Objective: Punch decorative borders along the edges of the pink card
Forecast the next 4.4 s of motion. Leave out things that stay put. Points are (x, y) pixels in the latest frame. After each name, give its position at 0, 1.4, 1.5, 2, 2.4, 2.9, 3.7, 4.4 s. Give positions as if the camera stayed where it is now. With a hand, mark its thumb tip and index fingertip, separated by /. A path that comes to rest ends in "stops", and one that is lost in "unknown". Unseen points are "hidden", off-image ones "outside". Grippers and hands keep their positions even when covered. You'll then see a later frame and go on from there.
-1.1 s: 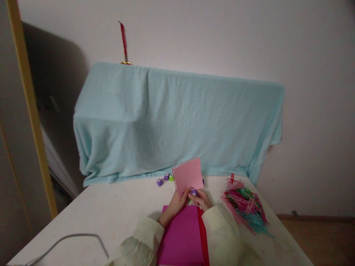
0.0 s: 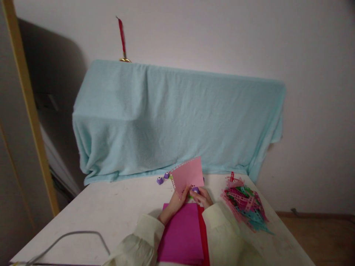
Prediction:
right hand: (192, 191)/(196, 197) (191, 193)/(193, 193) (191, 193)/(193, 193) (194, 190)/(194, 194) (198, 183)/(195, 193) (198, 183)/(196, 191) (197, 184)/(195, 190) (197, 184)/(194, 189)

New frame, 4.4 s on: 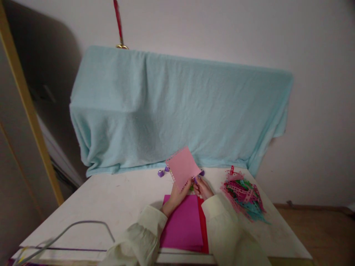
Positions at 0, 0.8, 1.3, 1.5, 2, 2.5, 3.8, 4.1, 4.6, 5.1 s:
left hand: (190, 181)/(192, 178) (191, 181)/(192, 178) (192, 182)/(193, 178) (192, 181)/(194, 183) (191, 182)/(192, 192) (193, 183)/(194, 194) (192, 181)/(194, 191) (192, 181)/(193, 191) stops
right hand: (197, 177)/(194, 181) (199, 173)/(195, 182) (198, 176)/(196, 183) (197, 177)/(196, 183) (197, 177)/(196, 185) (198, 178)/(198, 187) (199, 175)/(196, 184) (198, 176)/(197, 184) (200, 175)/(198, 184) (204, 173)/(200, 182)

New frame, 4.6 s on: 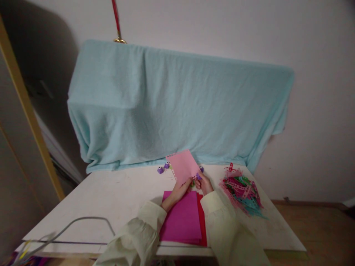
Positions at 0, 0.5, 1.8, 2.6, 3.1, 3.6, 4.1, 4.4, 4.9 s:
small purple craft punch: (201, 168) (201, 168) (201, 168) (201, 168) (201, 168) (201, 168) (202, 170) (197, 169) (190, 176)
right hand: (199, 172)/(197, 180) (203, 169)/(199, 178) (199, 173)/(194, 174) (196, 176)/(197, 175) (199, 175)/(200, 170) (196, 176)/(197, 171) (199, 174)/(199, 171) (198, 175)/(196, 171) (192, 180)/(190, 172)

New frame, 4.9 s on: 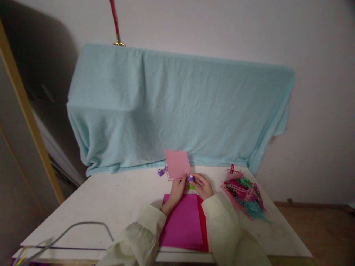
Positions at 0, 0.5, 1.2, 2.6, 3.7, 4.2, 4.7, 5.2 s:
light pink card with punched edges: (178, 165) (181, 164) (184, 163) (190, 168) (192, 170) stops
left hand: (186, 175)/(188, 185) (186, 174)/(189, 181) (185, 175)/(188, 180) (187, 178)/(188, 173) (189, 181)/(190, 177) (188, 180)/(190, 177) (189, 176)/(192, 180) (190, 176)/(194, 178)
right hand: (192, 182)/(191, 174) (187, 188)/(189, 180) (188, 186)/(188, 179) (188, 186)/(189, 180) (187, 186)/(189, 181) (187, 186)/(189, 181) (192, 182)/(192, 177) (194, 180)/(193, 176)

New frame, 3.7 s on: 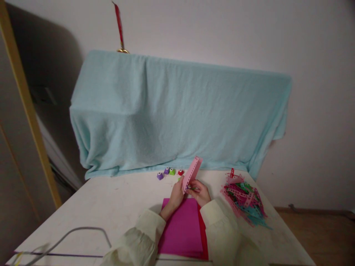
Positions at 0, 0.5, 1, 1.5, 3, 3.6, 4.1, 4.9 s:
light pink card with punched edges: (192, 174) (192, 174) (193, 169) (193, 172) (178, 164) (173, 165) (178, 168) (187, 171)
small purple craft punch: (189, 187) (189, 187) (191, 184) (193, 182) (200, 178) (199, 181) (193, 182) (189, 185)
left hand: (189, 185)/(190, 181) (188, 185)/(190, 181) (189, 180)/(192, 184) (190, 180)/(194, 182) (183, 175)/(186, 186) (185, 176)/(189, 178) unknown
right hand: (186, 190)/(189, 185) (187, 190)/(189, 185) (192, 186)/(192, 181) (194, 184)/(193, 180) (204, 179)/(200, 175) (199, 182)/(197, 177) (193, 187)/(193, 180) (189, 192)/(192, 185)

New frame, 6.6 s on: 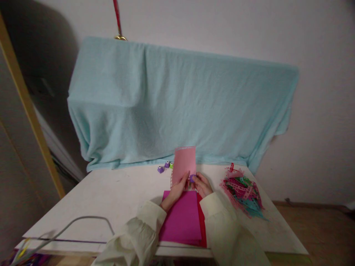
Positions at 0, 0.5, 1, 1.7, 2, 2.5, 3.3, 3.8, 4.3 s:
light pink card with punched edges: (184, 166) (182, 165) (184, 165) (175, 166) (175, 166) (174, 167) (186, 164) (182, 164) (183, 164)
left hand: (188, 176)/(190, 186) (187, 173)/(189, 187) (188, 175)/(190, 187) (188, 175)/(189, 184) (189, 174)/(188, 175) (188, 176)/(190, 180) (186, 173)/(189, 185) (188, 176)/(187, 173) (188, 172)/(190, 181)

